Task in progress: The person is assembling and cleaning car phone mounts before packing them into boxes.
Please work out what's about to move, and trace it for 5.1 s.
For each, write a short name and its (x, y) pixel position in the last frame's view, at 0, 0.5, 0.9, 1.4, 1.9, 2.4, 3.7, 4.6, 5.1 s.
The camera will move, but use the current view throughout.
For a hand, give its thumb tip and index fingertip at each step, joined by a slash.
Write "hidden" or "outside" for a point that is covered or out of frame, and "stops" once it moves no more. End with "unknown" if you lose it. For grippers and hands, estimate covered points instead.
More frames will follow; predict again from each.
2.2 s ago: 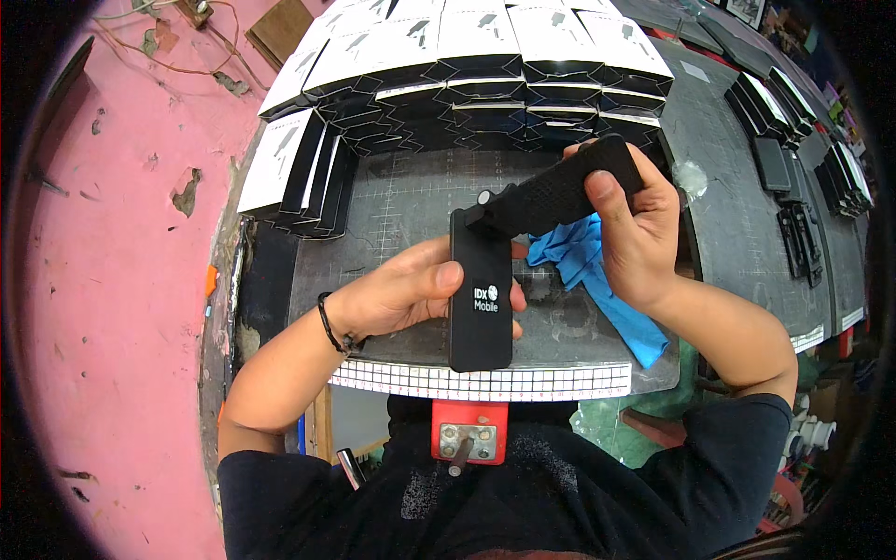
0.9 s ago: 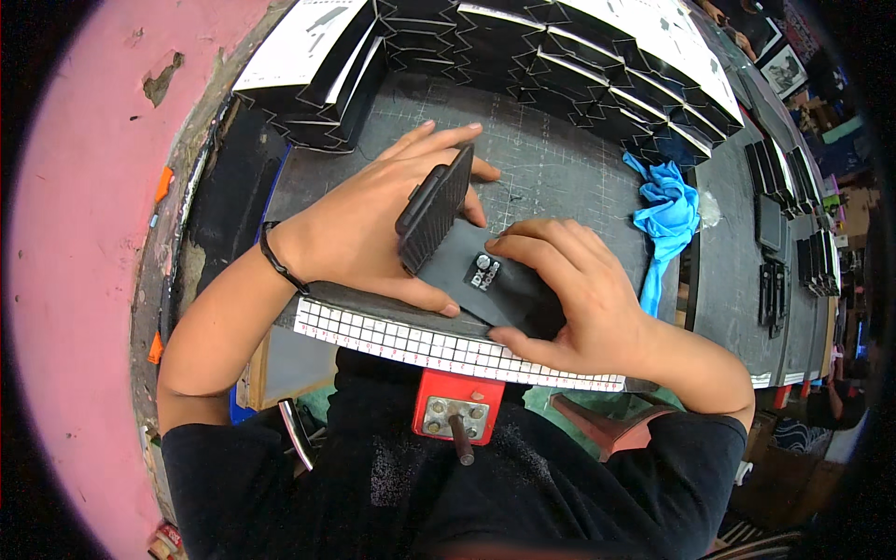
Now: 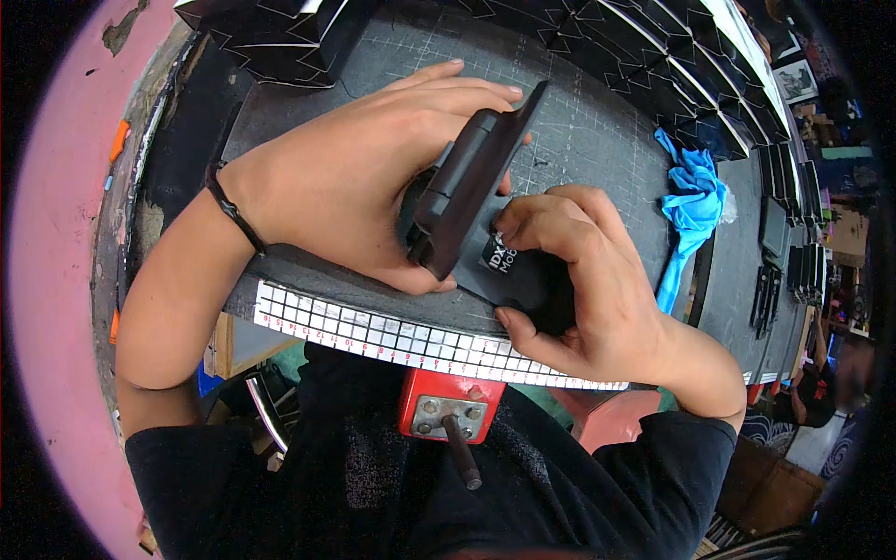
black folding phone stand: (473, 224) (490, 221) (497, 217) (511, 216) (528, 218) (538, 224) (563, 237) (575, 244) (568, 240)
right hand: (515, 302)/(515, 237) (515, 309)/(523, 227) (532, 246)/(531, 222) (517, 243)/(522, 212) (519, 244)/(526, 222) (519, 243)/(520, 224) (530, 287)/(533, 261) (541, 285)/(542, 262) (545, 302)/(544, 275)

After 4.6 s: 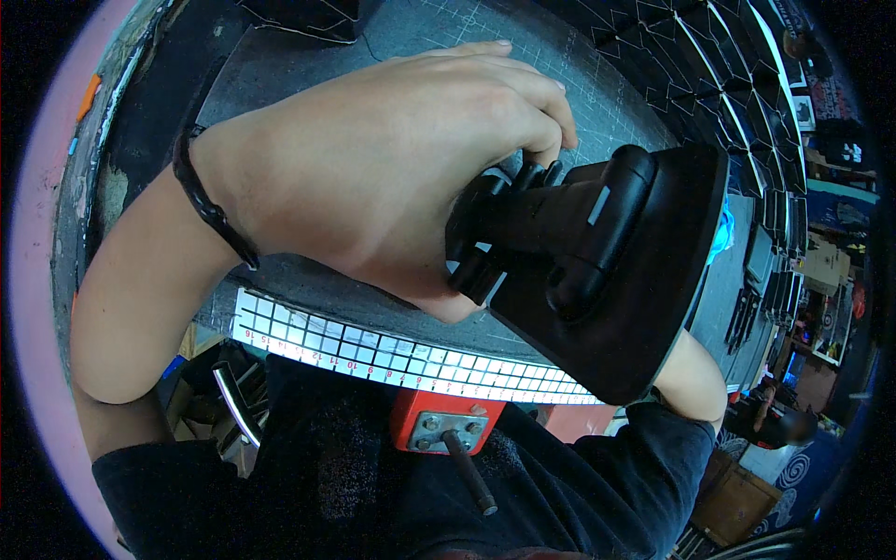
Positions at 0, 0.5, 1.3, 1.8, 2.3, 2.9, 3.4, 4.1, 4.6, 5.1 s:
black folding phone stand: (595, 259) (588, 254) (577, 249) (548, 234) (472, 221) (475, 221) (487, 206) (521, 220) (519, 216) (518, 208)
blue cleaning cloth: (722, 232) (722, 232) (722, 232) (722, 232) (722, 232) (694, 221) (558, 254) (605, 267) (548, 308) (556, 290)
left hand: (451, 281)/(519, 188) (449, 279)/(516, 187) (451, 281)/(516, 190) (442, 273)/(508, 178) (430, 287)/(487, 190) (438, 276)/(486, 186) (432, 264)/(501, 180) (435, 261)/(506, 177) (432, 262)/(511, 180) (441, 265)/(519, 179)
right hand: (545, 291)/(553, 271) (548, 309)/(554, 284) (543, 322)/(550, 300) (548, 328)/(558, 308) (768, 213)/(766, 209) (697, 236)/(710, 193) (573, 295)/(580, 252) (589, 263)/(600, 192) (558, 301)/(545, 266) (566, 294)/(548, 254)

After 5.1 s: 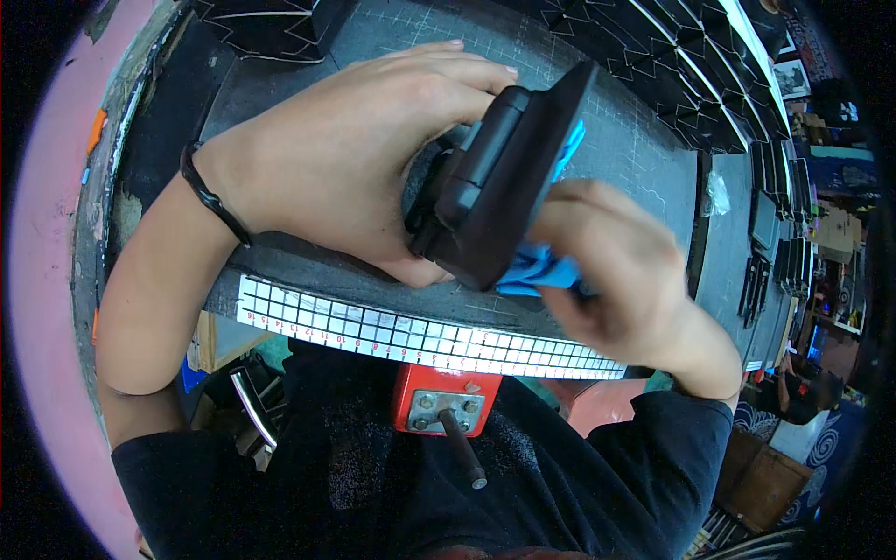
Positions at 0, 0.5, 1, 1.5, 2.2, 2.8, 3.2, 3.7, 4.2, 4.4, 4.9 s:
black folding phone stand: (493, 189) (466, 182) (447, 175) (454, 171) (461, 173) (448, 172) (451, 167) (431, 168) (436, 174) (427, 180) (436, 187)
blue cleaning cloth: (539, 266) (531, 243) (511, 244) (497, 254) (519, 254) (524, 243) (504, 231) (515, 165) (608, 162) stops
white and black product box: hidden hidden hidden hidden (803, 188) (803, 188) (803, 188) (803, 188) (803, 188) (800, 184) (804, 164)
left hand: (428, 250)/(489, 161) (422, 242)/(481, 159) (419, 246)/(472, 162) (420, 246)/(479, 161) (427, 255)/(485, 160) (423, 251)/(484, 163) (433, 259)/(497, 173) (405, 238)/(461, 157) (409, 252)/(471, 164) (402, 261)/(462, 167) (404, 266)/(474, 171)
right hand: (552, 270)/(522, 227) (550, 276)/(534, 226) (535, 258)/(512, 226) (543, 276)/(507, 254) (532, 264)/(526, 238) (537, 250)/(525, 218) (524, 274)/(509, 258) (540, 196)/(519, 167) (801, 170)/(807, 165) (768, 176)/(778, 172) (793, 173)/(816, 181)

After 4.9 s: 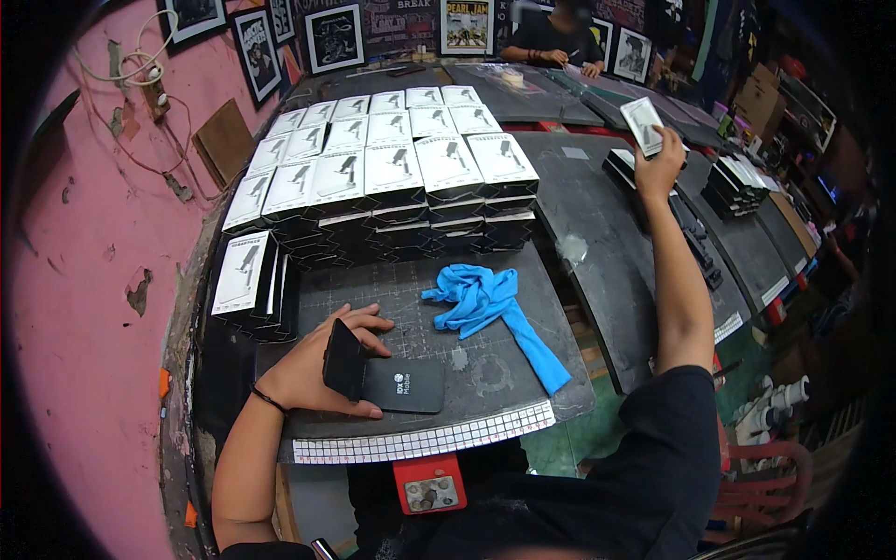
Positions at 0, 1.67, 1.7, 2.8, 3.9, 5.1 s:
black folding phone stand: (375, 377) (365, 384) (365, 384) (365, 384) (354, 380) (404, 345)
white and black product box: (643, 126) (312, 295) (314, 294) (322, 293) (310, 259) (360, 271)
left hand: (376, 422)/(383, 360) (338, 313)/(275, 248) (337, 313)/(274, 248) (337, 317)/(286, 256) (355, 314)/(258, 228) (381, 302)/(331, 242)
right hand: (638, 146)/(652, 127) (428, 271)/(360, 279) (431, 274)/(359, 285) (426, 301)/(365, 237) (401, 383)/(354, 346) (422, 392)/(416, 309)

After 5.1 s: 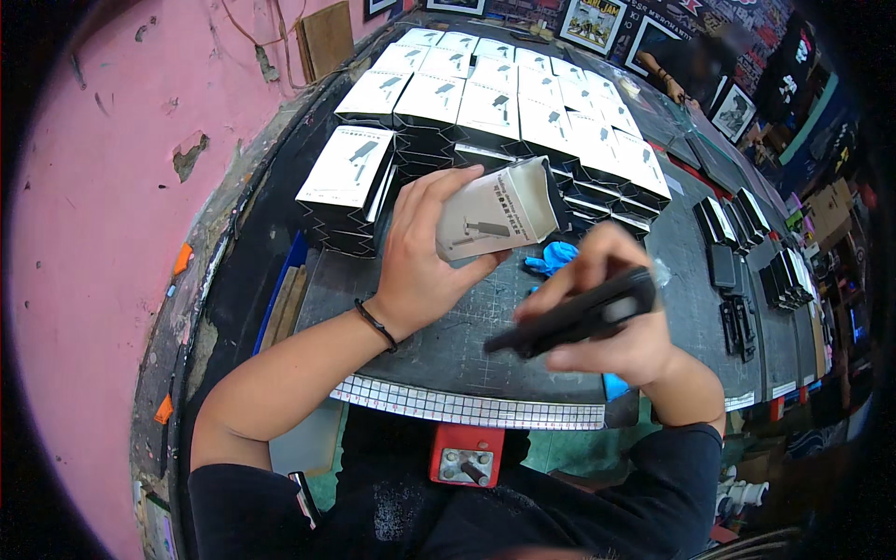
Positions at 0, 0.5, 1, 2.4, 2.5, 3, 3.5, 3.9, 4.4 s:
black folding phone stand: (577, 314) (613, 210) (584, 200) (542, 201) (541, 203) (533, 217) hidden hidden hidden
white and black product box: (493, 213) (487, 214) (495, 224) (493, 222) (495, 225) stops
left hand: (493, 253)/(476, 170) (492, 251)/(472, 171) (495, 259)/(492, 179) (492, 257)/(484, 173) (492, 259)/(489, 176) (498, 268)/(482, 177) (499, 280)/(505, 181) (497, 268)/(506, 183) (497, 269)/(501, 179)
right hand: (545, 365)/(577, 278) (605, 228)/(606, 193) (570, 216)/(585, 179) (541, 231)/(547, 197) (526, 247)/(533, 208) (551, 238)/(597, 182) (556, 252)/(535, 203) (542, 237)/(539, 182) (523, 258)/(536, 184)

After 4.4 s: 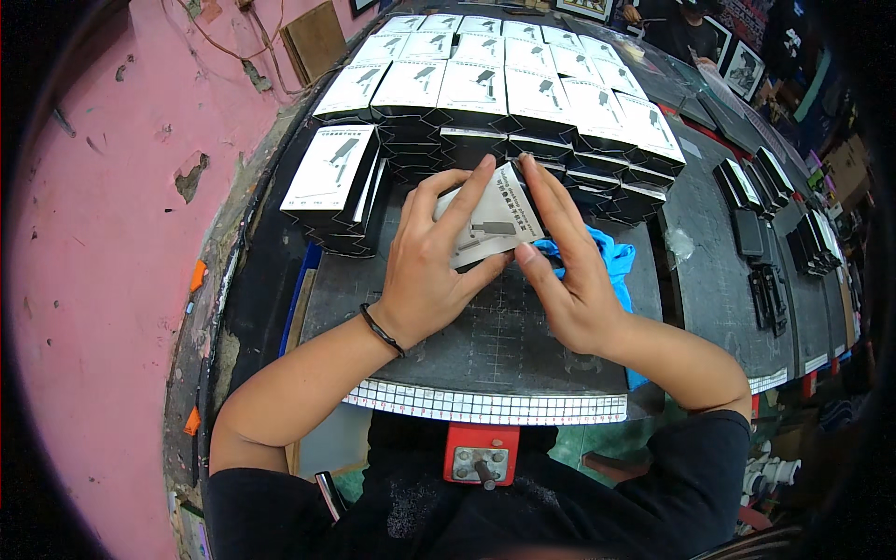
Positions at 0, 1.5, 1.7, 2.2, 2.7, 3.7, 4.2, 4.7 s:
white and black product box: (491, 217) (487, 219) (487, 220) (492, 220) (491, 220) (507, 259) (513, 253) (511, 234)
left hand: (500, 257)/(491, 161) (510, 265)/(488, 159) (511, 266)/(490, 161) (511, 272)/(489, 159) (519, 274)/(489, 153) (494, 275)/(513, 229) (503, 274)/(502, 186) (513, 251)/(463, 142)
right hand: (523, 244)/(528, 162) (521, 240)/(518, 168) (520, 242)/(517, 170) (541, 240)/(524, 178) (525, 249)/(518, 189) (528, 261)/(530, 235) (530, 248)/(543, 199) (526, 249)/(549, 152)

